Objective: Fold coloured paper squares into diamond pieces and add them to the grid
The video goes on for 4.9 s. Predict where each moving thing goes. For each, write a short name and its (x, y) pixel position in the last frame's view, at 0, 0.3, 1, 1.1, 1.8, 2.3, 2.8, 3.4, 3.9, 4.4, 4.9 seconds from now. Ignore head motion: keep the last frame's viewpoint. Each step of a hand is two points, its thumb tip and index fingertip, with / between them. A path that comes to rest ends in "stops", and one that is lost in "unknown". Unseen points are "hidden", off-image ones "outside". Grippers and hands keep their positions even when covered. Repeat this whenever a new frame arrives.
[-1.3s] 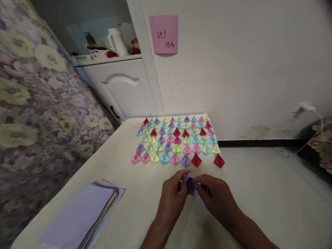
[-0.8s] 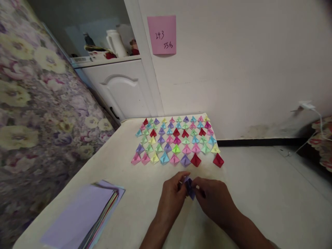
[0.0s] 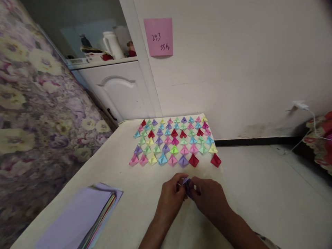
left hand: (185, 186)/(189, 178) (184, 186)/(189, 177) (188, 186)/(190, 178) (188, 187)/(189, 179) (183, 190)/(189, 182) (181, 189)/(185, 179) (181, 189)/(185, 180) (181, 191)/(187, 181) (184, 191)/(188, 183) stops
right hand: (194, 187)/(192, 190) (194, 186)/(193, 191) (195, 185)/(193, 177) (194, 186)/(192, 174) (193, 187)/(191, 183) (194, 187)/(190, 187) (192, 186)/(187, 191) (192, 187)/(189, 190) (195, 187)/(192, 189) (193, 185)/(191, 179) (191, 187)/(188, 186)

